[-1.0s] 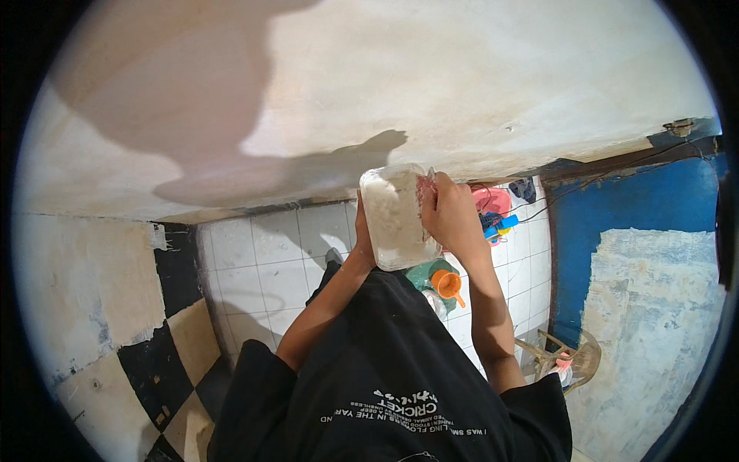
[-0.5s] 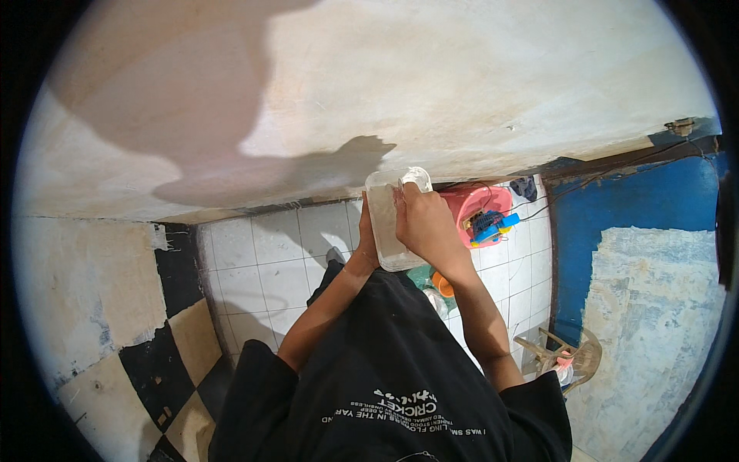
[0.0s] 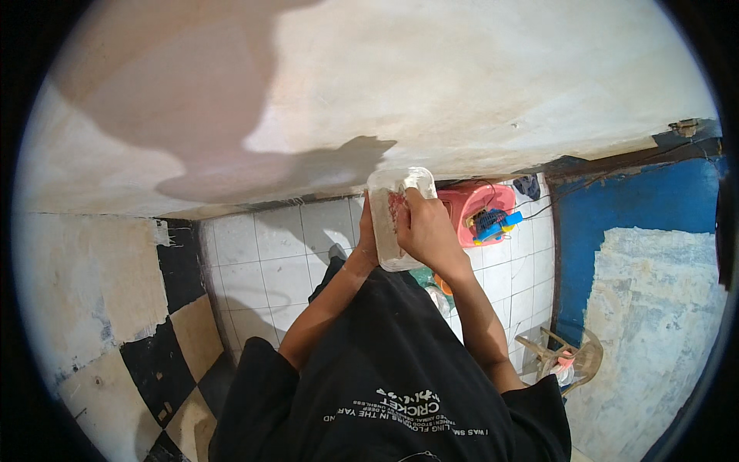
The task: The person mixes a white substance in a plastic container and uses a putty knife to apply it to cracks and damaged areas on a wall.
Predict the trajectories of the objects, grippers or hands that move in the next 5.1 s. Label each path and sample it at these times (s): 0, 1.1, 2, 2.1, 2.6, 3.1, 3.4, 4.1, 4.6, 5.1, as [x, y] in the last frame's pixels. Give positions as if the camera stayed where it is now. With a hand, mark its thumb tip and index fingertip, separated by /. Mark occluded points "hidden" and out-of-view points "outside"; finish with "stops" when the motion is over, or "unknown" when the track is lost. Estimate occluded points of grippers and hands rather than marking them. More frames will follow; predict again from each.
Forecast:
clear plastic container of white putty: [403, 218] [406, 220] [400, 217] [396, 215] [402, 221] [397, 219] [399, 217] [410, 218] [416, 219] [440, 209]
red putty scraper: [400, 208] [424, 207] [422, 203] [423, 209] [417, 219] [420, 216] [422, 217] [425, 215] [426, 210] [468, 209]
left hand: [362, 192]/[401, 186] [367, 189]/[409, 184] [360, 189]/[404, 182] [357, 188]/[400, 180] [361, 191]/[404, 185] [355, 190]/[400, 186] [358, 188]/[404, 183] [373, 185]/[414, 181] [379, 186]/[423, 183] [404, 176]/[440, 172]
right hand: [402, 206]/[409, 209] [432, 197]/[437, 201] [429, 195]/[437, 199] [430, 200]/[438, 204] [427, 206]/[435, 211] [427, 208]/[432, 212] [430, 206]/[436, 209] [432, 201]/[437, 203] [435, 199]/[438, 199] [486, 196]/[476, 188]

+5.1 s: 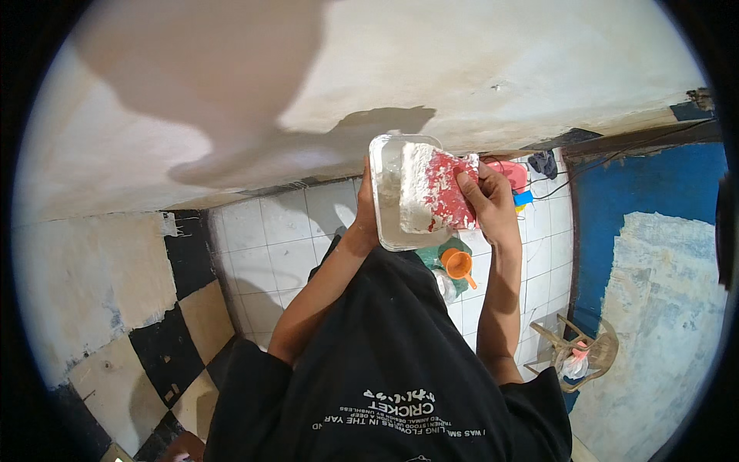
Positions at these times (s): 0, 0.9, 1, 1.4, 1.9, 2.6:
clear plastic container of white putty: [410, 192] [437, 174] [437, 171] [412, 177] [374, 204] [354, 220]
red putty scraper: [440, 191] [467, 178] [466, 178] [472, 155] [444, 102] [445, 100]
left hand: [365, 157]/[411, 150] [403, 143]/[442, 137] [398, 143]/[438, 135] [372, 158]/[407, 150] [338, 186]/[369, 176] [320, 201]/[353, 193]
right hand: [460, 175]/[450, 166] [489, 187]/[475, 189] [488, 185]/[473, 186] [491, 165]/[482, 159] [465, 93]/[451, 92] [466, 102]/[456, 97]

